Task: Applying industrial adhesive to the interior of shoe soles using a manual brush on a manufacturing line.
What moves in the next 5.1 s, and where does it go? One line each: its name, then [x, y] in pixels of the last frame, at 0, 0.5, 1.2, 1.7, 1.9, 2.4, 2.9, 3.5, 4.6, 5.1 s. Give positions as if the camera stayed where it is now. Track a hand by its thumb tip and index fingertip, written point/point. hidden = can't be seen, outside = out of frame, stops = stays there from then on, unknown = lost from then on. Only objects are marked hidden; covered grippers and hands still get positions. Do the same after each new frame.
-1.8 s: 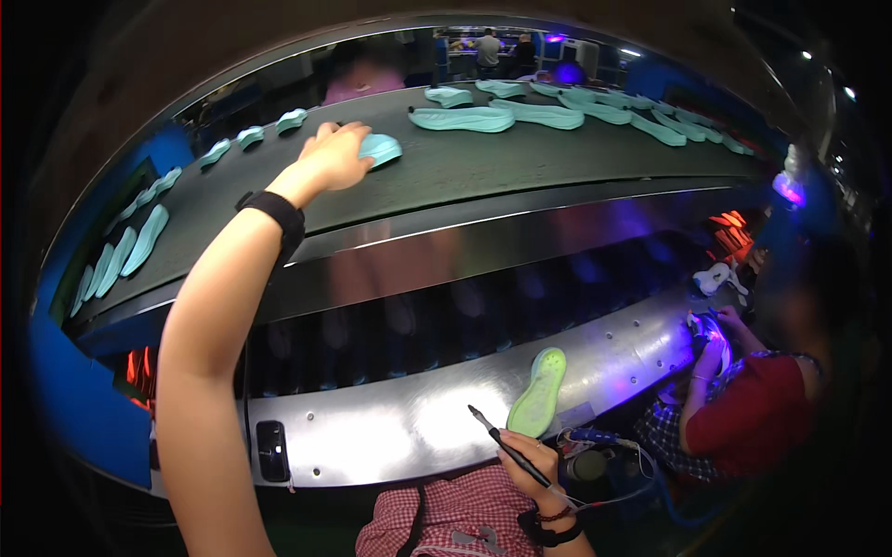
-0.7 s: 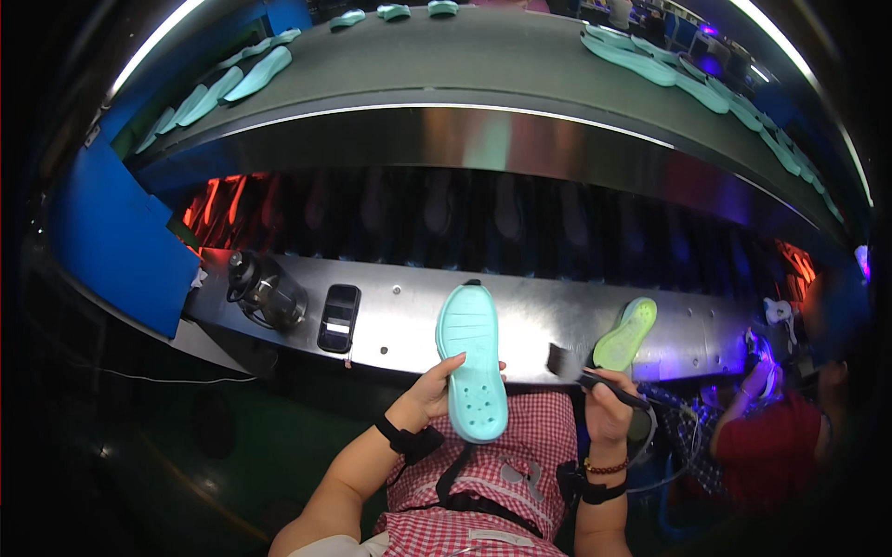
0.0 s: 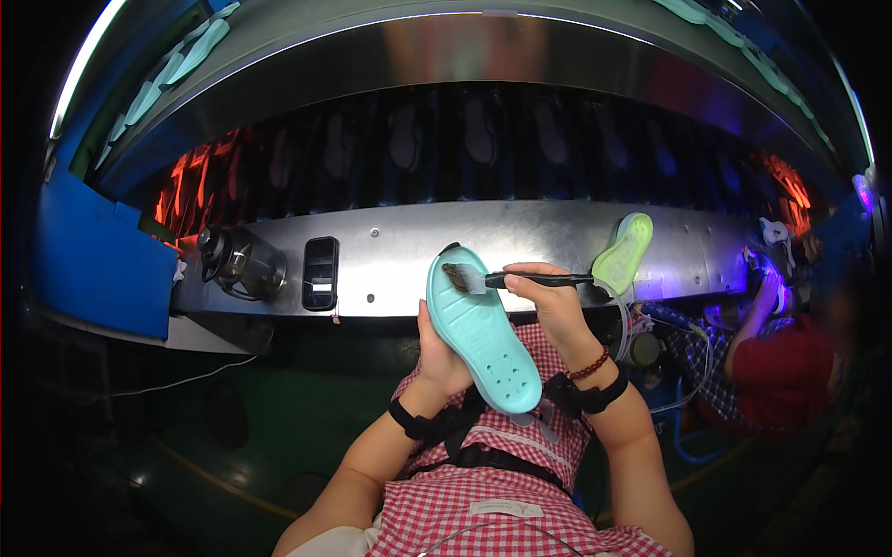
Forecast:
turquoise shoe sole: [479, 329] [445, 310] [442, 306] [398, 292] [397, 285] [476, 260] [521, 333] [485, 337] [439, 314] [405, 292]
black-handled glue brush: [519, 280] [531, 364] [536, 344] [526, 390] [531, 364] [536, 375] [550, 384] [555, 359] [520, 382] [543, 353]
left hand: [420, 300]/[482, 289] [387, 284]/[451, 273] [367, 292]/[437, 259] [315, 293]/[390, 236] [310, 292]/[387, 231] [413, 298]/[469, 281] [486, 324]/[516, 323] [434, 317]/[473, 319] [354, 288]/[439, 259] [300, 284]/[381, 233]
right hand: [509, 280]/[504, 268] [521, 380]/[509, 364] [525, 360]/[515, 339] [527, 404]/[518, 386] [525, 378]/[517, 357] [525, 391]/[517, 370] [550, 405]/[537, 393] [558, 378]/[550, 364] [502, 390]/[491, 370] [535, 374]/[529, 350]

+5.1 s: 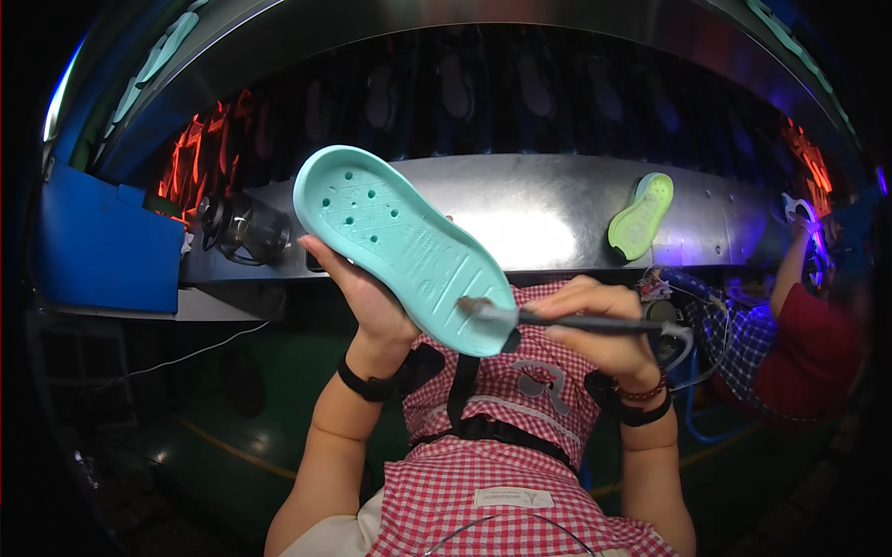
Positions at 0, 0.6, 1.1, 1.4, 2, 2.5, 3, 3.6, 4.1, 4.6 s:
turquoise shoe sole: [406, 251] [451, 214] [463, 200] [473, 205] [508, 303] [485, 296] [496, 264] [478, 266] [427, 187] outside
black-handled glue brush: [555, 319] [531, 344] [536, 338] [542, 384] [584, 369] [595, 342] [532, 314] [549, 270] [634, 277] [640, 275]
left hand: [294, 246]/[380, 189] [373, 263]/[460, 226] [393, 248]/[438, 211] [391, 232]/[444, 212] [476, 282]/[502, 289] [449, 283]/[474, 277] [441, 270]/[479, 264] [436, 272]/[466, 263] [334, 223]/[395, 198] outside
right hand: [546, 342]/[540, 316] [528, 353]/[520, 331] [529, 354]/[517, 334] [535, 408]/[522, 390] [575, 378]/[548, 377] [579, 352]/[561, 340] [525, 320]/[516, 300] [530, 257]/[534, 240] [649, 284]/[641, 260] [654, 282]/[647, 266]

